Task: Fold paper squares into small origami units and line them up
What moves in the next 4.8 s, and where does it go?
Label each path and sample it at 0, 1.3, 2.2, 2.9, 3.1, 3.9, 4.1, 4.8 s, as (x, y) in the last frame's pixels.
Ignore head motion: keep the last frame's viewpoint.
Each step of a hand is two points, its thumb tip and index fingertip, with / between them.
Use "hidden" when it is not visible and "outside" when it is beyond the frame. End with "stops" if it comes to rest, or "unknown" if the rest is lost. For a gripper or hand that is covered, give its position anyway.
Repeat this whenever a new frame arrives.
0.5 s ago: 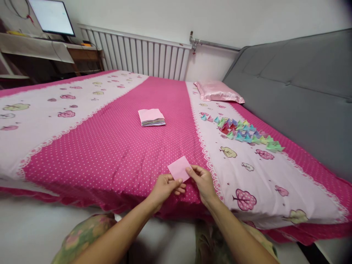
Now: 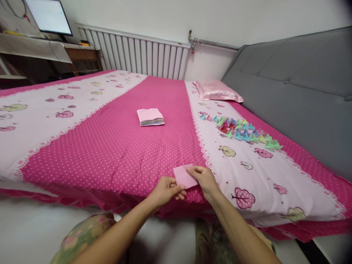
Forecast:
folded pink paper square: (185, 177) (181, 171) hidden (181, 172) (181, 171) (178, 169) stops
left hand: (187, 186)/(186, 190) (179, 179)/(175, 182) (181, 178)/(180, 164) (184, 181)/(181, 163) (185, 182)/(181, 164) (174, 192)/(173, 171) unknown
right hand: (187, 168)/(186, 170) (185, 159)/(183, 161) (181, 168)/(177, 155) (182, 174)/(180, 159) (184, 176)/(182, 161) (186, 178)/(179, 169) (186, 180)/(178, 172) (188, 176)/(185, 166)

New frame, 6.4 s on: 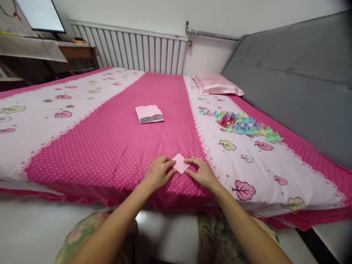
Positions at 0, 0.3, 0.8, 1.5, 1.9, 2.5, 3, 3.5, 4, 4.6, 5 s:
folded pink paper square: (180, 164) (180, 163) (180, 164) (180, 164) (182, 165) (180, 164) (180, 164) (179, 163) (177, 159) (179, 182) (174, 169)
left hand: (176, 170)/(177, 163) (177, 171)/(177, 163) (175, 167)/(176, 164) (171, 160)/(170, 163) (177, 166)/(183, 161) (168, 170)/(174, 164) (166, 170)/(172, 163) (166, 170)/(172, 162) (175, 166)/(174, 160) (173, 184)/(175, 186) (170, 163)/(167, 156)
right hand: (187, 170)/(184, 162) (187, 168)/(184, 163) (188, 165)/(184, 162) (186, 161)/(187, 163) (186, 161)/(182, 158) (193, 171)/(184, 164) (192, 167)/(185, 160) (190, 164)/(181, 158) (182, 163)/(179, 160) (180, 171)/(179, 162) (183, 166)/(181, 164)

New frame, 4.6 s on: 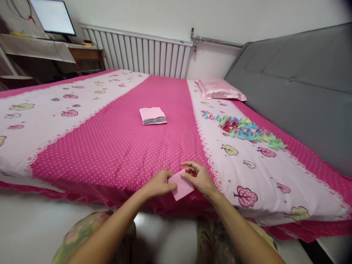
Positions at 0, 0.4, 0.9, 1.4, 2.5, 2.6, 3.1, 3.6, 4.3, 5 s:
folded pink paper square: (181, 185) (176, 171) (175, 171) (175, 172) (176, 171) (176, 171) (180, 173) (181, 173) (180, 175) (178, 172)
left hand: (174, 186)/(177, 188) (173, 165)/(169, 157) (173, 164)/(173, 162) (172, 163)/(172, 162) (173, 164)/(173, 163) (174, 165)/(174, 163) (176, 175)/(181, 167) (179, 170)/(179, 169) (179, 171)/(177, 173) (175, 166)/(173, 171)

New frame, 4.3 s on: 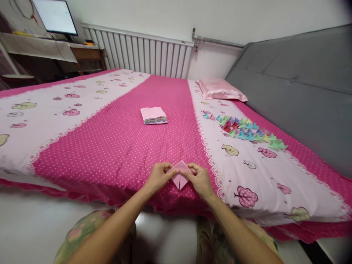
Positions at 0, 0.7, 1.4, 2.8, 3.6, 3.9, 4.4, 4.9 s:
folded pink paper square: (180, 175) (178, 171) (182, 184) (183, 173) (180, 171) (184, 175) (181, 179) (181, 178)
left hand: (180, 170)/(178, 173) (176, 165)/(174, 171) (181, 175)/(177, 182) (176, 165)/(175, 170) (178, 172)/(175, 153) (179, 173)/(181, 170) (181, 175)/(181, 164) (180, 171)/(180, 168)
right hand: (182, 171)/(182, 168) (186, 167)/(185, 162) (183, 172)/(182, 172) (190, 164)/(188, 165) (188, 164)/(187, 164) (188, 165)/(185, 164) (185, 167)/(179, 165) (183, 169)/(184, 172)

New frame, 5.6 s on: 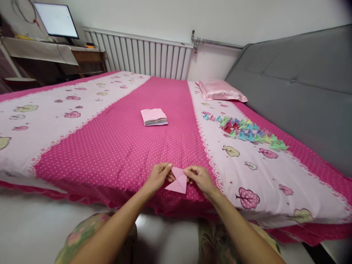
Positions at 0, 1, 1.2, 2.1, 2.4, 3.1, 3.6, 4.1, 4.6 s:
folded pink paper square: (178, 180) (178, 165) (178, 164) (179, 168) (179, 169) (179, 169) (186, 183) (183, 177) (180, 173)
left hand: (176, 164)/(176, 174) (177, 167)/(176, 170) (180, 172)/(178, 172) (183, 175)/(179, 174) (183, 175)/(183, 176) (180, 174)/(178, 178) (186, 183)/(181, 192) (181, 171)/(177, 185) (178, 167)/(175, 179)
right hand: (184, 171)/(183, 175) (181, 174)/(182, 171) (180, 174)/(180, 171) (184, 174)/(183, 160) (183, 173)/(180, 162) (183, 171)/(178, 172) (184, 171)/(185, 175) (189, 164)/(190, 171) (186, 168)/(180, 163)

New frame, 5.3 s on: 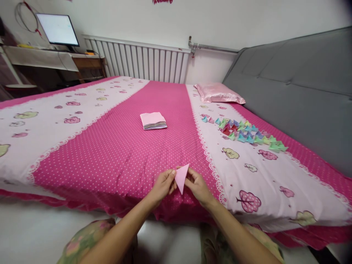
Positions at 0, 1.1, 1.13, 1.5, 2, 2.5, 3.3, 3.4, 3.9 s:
left hand: (177, 171)/(177, 184) (178, 178)/(173, 176) (178, 178)/(174, 177) (178, 174)/(179, 167) (180, 178)/(178, 167) (187, 183)/(184, 178) (191, 186)/(190, 191) stops
right hand: (181, 178)/(177, 168) (186, 173)/(182, 165) (185, 174)/(182, 165) (185, 177)/(177, 165) (184, 178)/(176, 171) (183, 174)/(183, 174) (188, 171)/(185, 173) stops

